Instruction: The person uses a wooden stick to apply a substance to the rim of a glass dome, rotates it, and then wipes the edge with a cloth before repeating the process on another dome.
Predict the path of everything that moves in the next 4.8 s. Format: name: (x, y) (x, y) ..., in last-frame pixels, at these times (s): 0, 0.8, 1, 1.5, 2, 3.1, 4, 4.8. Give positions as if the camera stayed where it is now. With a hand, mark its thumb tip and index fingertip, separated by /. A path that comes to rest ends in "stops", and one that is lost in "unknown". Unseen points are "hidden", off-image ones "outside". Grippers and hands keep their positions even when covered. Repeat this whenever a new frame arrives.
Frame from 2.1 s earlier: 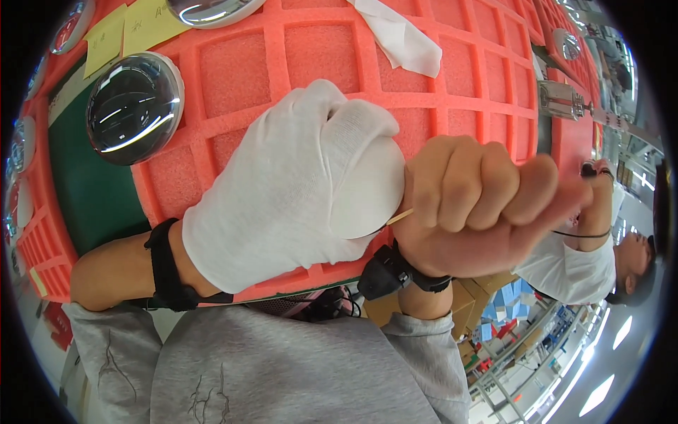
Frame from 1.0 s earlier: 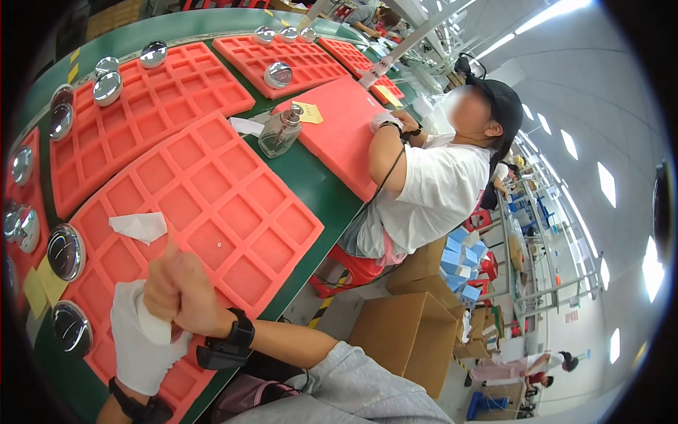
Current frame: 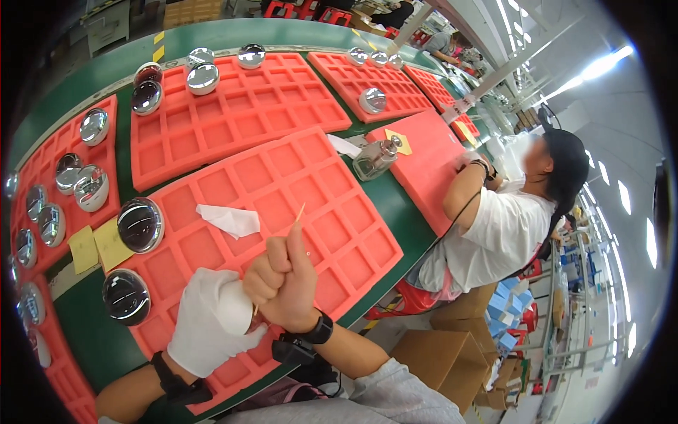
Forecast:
glass dome with white base: (236, 308) (232, 309) (238, 308) (231, 303) (233, 302) (260, 305) (255, 303) (230, 315)
thin wooden stick: (281, 258) (270, 256) (283, 254) (332, 260) (375, 263) (297, 286) (300, 268) (282, 274)
left hand: (256, 326)/(246, 293) (253, 327)/(238, 284) (260, 328)/(241, 279) (246, 328)/(227, 276) (250, 324)/(229, 272) (261, 323)/(254, 294) (261, 319)/(250, 282) (255, 320)/(244, 286)
right hand: (300, 225)/(285, 273) (286, 220)/(276, 267) (299, 217)/(289, 267) (479, 237)/(464, 249) (376, 259)/(362, 288) (343, 252)/(310, 298) (345, 224)/(316, 274) (311, 231)/(285, 279)

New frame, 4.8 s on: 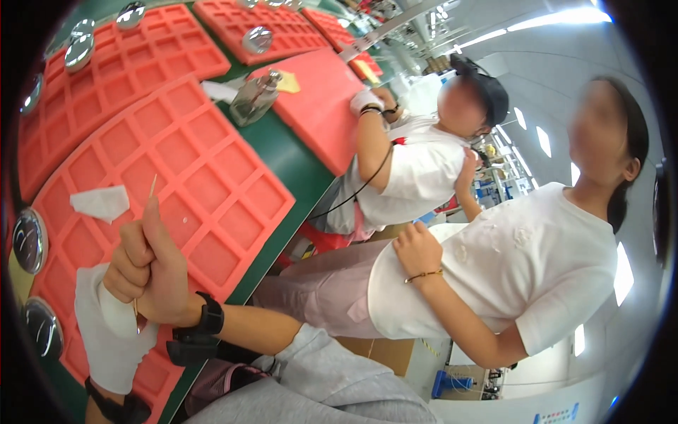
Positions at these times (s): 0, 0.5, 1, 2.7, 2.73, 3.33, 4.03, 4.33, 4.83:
glass dome with white base: (121, 313) (118, 317) (137, 300) (122, 307) (123, 307) (138, 299) (138, 299) (150, 297) (145, 298)
thin wooden stick: (144, 252) (125, 240) (141, 233) (141, 267) (139, 267) (162, 260) (164, 245) (169, 258) (178, 237)
left hand: (147, 310)/(122, 276) (144, 322)/(118, 288) (159, 319)/(129, 284) (151, 320)/(115, 274) (153, 318)/(119, 273) (158, 312)/(119, 265) (155, 311)/(132, 280) (162, 316)/(136, 275) (161, 315)/(131, 271)
right hand: (162, 195)/(150, 257) (139, 192)/(129, 251) (159, 186)/(135, 218) (141, 321)/(152, 291) (143, 317)/(155, 289) (158, 313)/(169, 285) (189, 184)/(178, 253) (195, 198)/(180, 268) (198, 175)/(183, 245)

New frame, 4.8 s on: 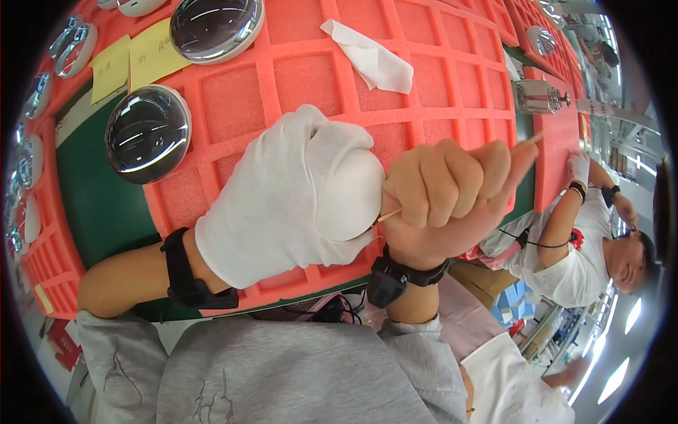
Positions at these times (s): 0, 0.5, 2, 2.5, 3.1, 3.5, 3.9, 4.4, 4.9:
glass dome with white base: (352, 195) (348, 192) (353, 191) (353, 191) (347, 188) (349, 186) (349, 183) (341, 182) (348, 176)
thin wooden stick: (461, 178) (455, 169) (384, 216) (381, 218) (507, 250) (375, 221) (393, 203) (444, 166) (356, 231)
left hand: (345, 220)/(369, 159) (345, 217)/(360, 151) (339, 214)/(363, 159) (341, 218)/(364, 154) (344, 218)/(369, 154) (350, 218)/(367, 144) (345, 213)/(358, 135) (343, 212)/(354, 136) (352, 204)/(373, 138)
right hand: (524, 147)/(476, 199) (519, 140)/(476, 192) (541, 166)/(478, 209) (539, 168)/(476, 210) (554, 228)/(461, 245) (543, 190)/(471, 219) (531, 139)/(482, 186) (524, 124)/(471, 176) (541, 231)/(454, 240)

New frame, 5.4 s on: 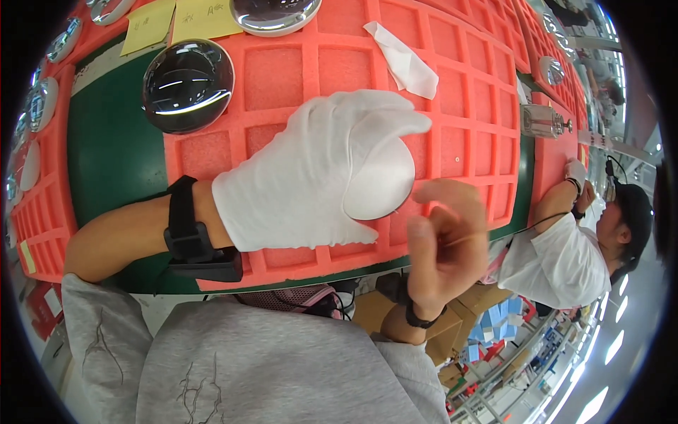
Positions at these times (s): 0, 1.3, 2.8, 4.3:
glass dome with white base: (381, 178) (373, 179) (352, 184) (338, 166)
thin wooden stick: hidden (442, 244) (314, 316) hidden
left hand: (373, 205)/(415, 126) (358, 200)/(401, 139) (342, 226)/(387, 138) (324, 197)/(362, 139)
right hand: (419, 216)/(434, 202) (392, 220)/(407, 215) (313, 318)/(319, 310) (509, 301)/(513, 302)

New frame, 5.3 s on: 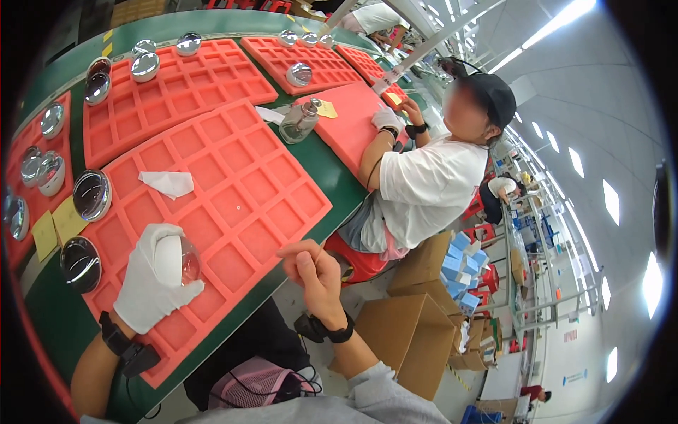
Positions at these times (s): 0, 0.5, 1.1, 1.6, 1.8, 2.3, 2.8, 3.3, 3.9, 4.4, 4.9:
glass dome with white base: (176, 261) (173, 264) (171, 271) (161, 271) (161, 269) (184, 254) (185, 254) (190, 250) (185, 257) (185, 261) (183, 255)
thin wooden stick: hidden (153, 151) (164, 175) (152, 218) (153, 216) (180, 200) (213, 182) (202, 181) (209, 198) (205, 203) (201, 198)
left hand: (190, 283)/(176, 237) (196, 286)/(173, 236) (190, 292)/(167, 241) (186, 295)/(166, 242) (188, 293)/(164, 241) (203, 281)/(182, 227) (202, 272)/(182, 224) (201, 269)/(184, 221) (195, 276)/(178, 227) (196, 273)/(180, 228) (194, 272)/(177, 224)
right hand: (300, 250)/(278, 251) (164, 135)/(142, 175) (163, 158)/(150, 191) (174, 273)/(167, 226) (167, 252)/(163, 224) (220, 127)/(209, 101) (208, 185)/(204, 219) (191, 193)/(195, 222) (183, 224)/(192, 234) (184, 229)/(190, 239) (186, 211)/(191, 232)

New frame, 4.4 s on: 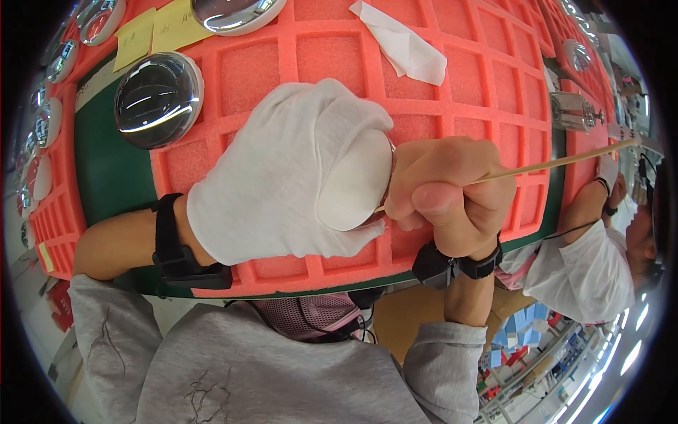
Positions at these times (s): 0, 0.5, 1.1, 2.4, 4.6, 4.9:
glass dome with white base: (356, 181) (359, 175) (360, 172) (356, 171) (276, 88) (276, 107)
thin wooden stick: (503, 174) (501, 156) (500, 147) (499, 156) hidden hidden
left hand: (357, 203)/(386, 134) (357, 202)/(387, 126) (365, 203)/(389, 123) (365, 207)/(390, 129) (314, 105)/(298, 46) (326, 143)/(326, 49)
right hand: (432, 186)/(412, 188) (464, 156)/(419, 176) (458, 146)/(422, 169) (440, 166)/(410, 188) (338, 67)/(313, 104) (334, 83)/(311, 115)

